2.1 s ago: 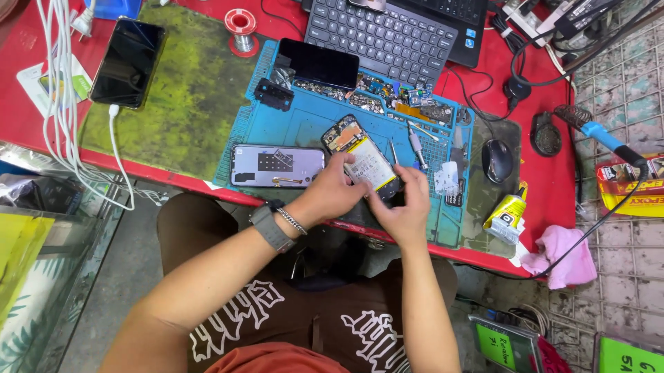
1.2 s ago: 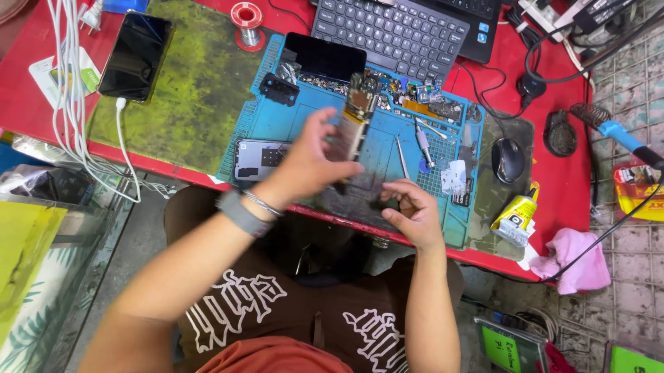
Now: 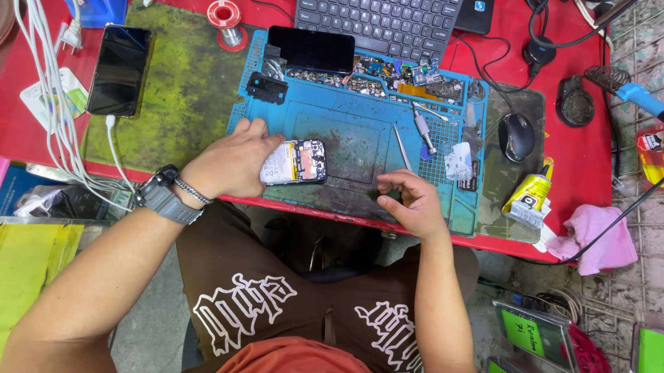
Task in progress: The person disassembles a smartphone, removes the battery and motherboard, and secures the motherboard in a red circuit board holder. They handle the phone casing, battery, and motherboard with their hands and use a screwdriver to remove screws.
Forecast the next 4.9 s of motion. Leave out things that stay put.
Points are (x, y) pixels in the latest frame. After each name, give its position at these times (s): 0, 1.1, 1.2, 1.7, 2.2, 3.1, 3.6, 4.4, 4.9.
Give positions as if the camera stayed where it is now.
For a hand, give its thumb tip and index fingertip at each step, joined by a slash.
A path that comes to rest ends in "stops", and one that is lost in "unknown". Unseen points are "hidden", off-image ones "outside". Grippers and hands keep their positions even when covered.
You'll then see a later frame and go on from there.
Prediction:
opened smartphone with exposed battery: (282, 163) (278, 162) (278, 162) (278, 162) (289, 160) (279, 95) (261, 90) stops
black plastic motherboard cover: (267, 88) (269, 88) (266, 89) (275, 164) (285, 167) (273, 93) (265, 93) stops
small blue motherboard: (424, 74) (424, 74) (424, 74) (424, 74) (424, 74) (424, 74) (424, 74) (431, 63) (351, 147)
left hand: (261, 192)/(277, 141) (263, 100)/(271, 75) (263, 105)/(267, 77) (271, 188)/(258, 145) (279, 196)/(291, 130) (262, 119)/(284, 73) (277, 145)/(270, 105) (281, 163)/(273, 148) (349, 161)/(355, 131)
right hand: (377, 198)/(379, 178) (382, 191)/(381, 175) (381, 190)/(380, 175) (381, 193)/(380, 176) (380, 192)/(381, 176) (382, 189)/(383, 173) (379, 190)/(378, 178) (420, 82)/(442, 59) (344, 168)/(362, 136)

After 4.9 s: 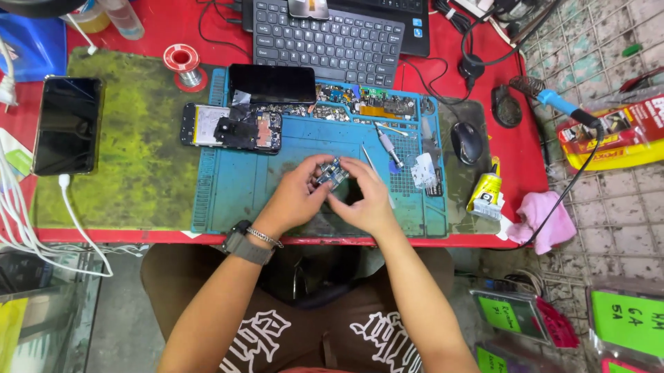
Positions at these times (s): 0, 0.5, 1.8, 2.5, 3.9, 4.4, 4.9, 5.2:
metal tweezers: (373, 168) (370, 158) (404, 170) stops
small silver screwdriver: (389, 146) (389, 146) (400, 137) stops
right hand: (326, 195)/(340, 163) (363, 173)/(368, 170) (348, 197)/(355, 162) (351, 193)/(352, 170) (351, 187)/(350, 173) (353, 190)/(353, 166) (350, 196)/(353, 166) (352, 186)/(348, 181)

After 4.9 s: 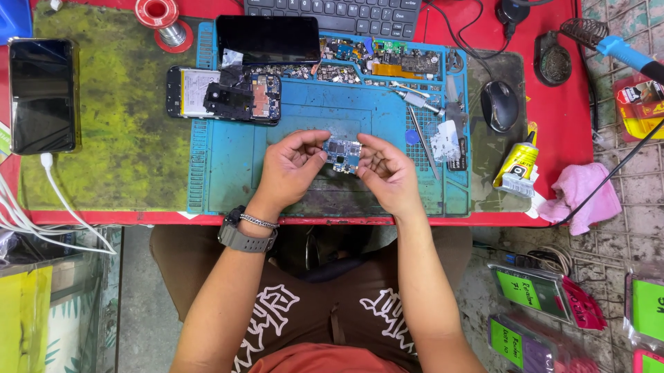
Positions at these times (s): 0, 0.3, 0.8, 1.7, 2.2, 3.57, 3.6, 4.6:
small blue motherboard: (343, 154) (345, 149) (350, 152) (350, 154) (349, 151) (355, 158) (355, 158) (351, 168)
left hand: (325, 154)/(328, 132) (326, 154)/(330, 139) (338, 168)/(335, 131) (340, 172)/(338, 137) (342, 172)/(337, 137) (348, 178)/(337, 165) (349, 178)/(338, 165) (348, 195)/(348, 145)
right hand: (360, 171)/(363, 137) (362, 160)/(358, 155) (368, 152)/(363, 166) (371, 152)/(363, 168) (376, 160)/(364, 158) (376, 152)/(368, 154) (376, 152)/(368, 154) (372, 155)/(365, 162)

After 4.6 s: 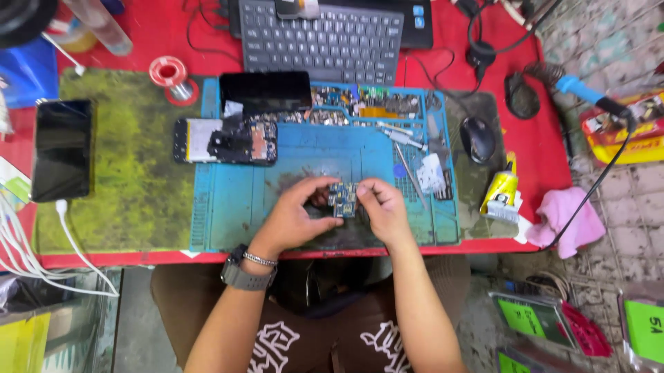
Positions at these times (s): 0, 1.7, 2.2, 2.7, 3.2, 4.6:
small blue motherboard: (343, 199) hidden (332, 183) (298, 173) (323, 191) (344, 201)
red circuit board holder: hidden outside hidden (408, 154) (341, 184) (341, 184)
right hand: (363, 187)/(357, 193) outside unknown

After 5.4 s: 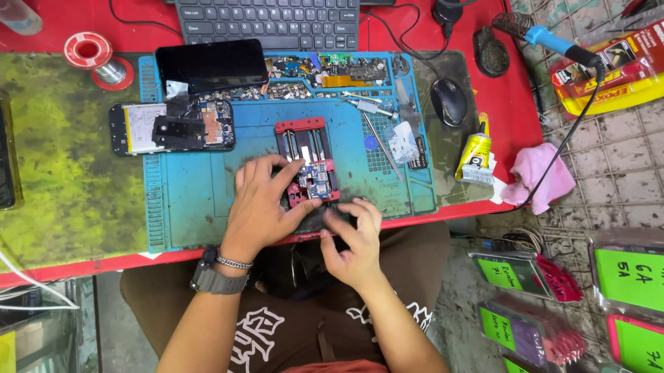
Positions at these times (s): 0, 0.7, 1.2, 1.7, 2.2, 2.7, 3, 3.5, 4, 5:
small blue motherboard: (315, 180) (315, 181) (315, 180) (312, 181) (316, 180) (320, 185) (334, 171) (328, 172) stops
left hand: (318, 203)/(302, 164) (318, 204)/(304, 164) (318, 204)/(303, 164) (316, 204)/(302, 164) (317, 205)/(305, 160) (320, 210)/(310, 166) (317, 217)/(302, 173) (297, 211)/(290, 185) (320, 214)/(278, 182) (301, 211)/(276, 185)
right hand: (325, 226)/(328, 215) (325, 228)/(330, 210) (327, 228)/(331, 210) (325, 229)/(326, 213) (337, 197)/(340, 162) (331, 207)/(333, 168) (340, 194)/(349, 157) (336, 191)/(343, 156) stops

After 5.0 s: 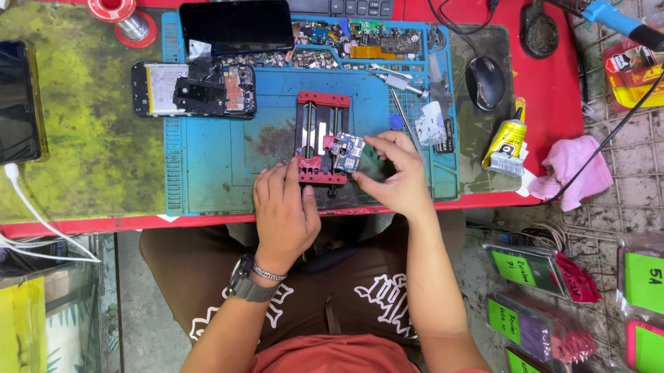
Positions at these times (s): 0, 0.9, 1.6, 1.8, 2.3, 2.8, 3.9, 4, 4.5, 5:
small blue motherboard: (348, 152) (347, 154) (344, 160) (341, 164) (341, 164) (348, 160) (343, 159) stops
left hand: (320, 188)/(296, 160) (326, 191)/(291, 155) (330, 192)/(291, 156) (322, 190)/(292, 157) (337, 193)/(293, 156) (324, 190)/(291, 155) (324, 190)/(293, 156) (335, 193)/(293, 156) (332, 191)/(293, 156) (330, 190)/(293, 154)
right hand: (355, 174)/(366, 139) (355, 176)/(366, 139) (353, 180)/(359, 144) (353, 184)/(355, 150) (354, 184)/(355, 150) (358, 179)/(362, 145) stops

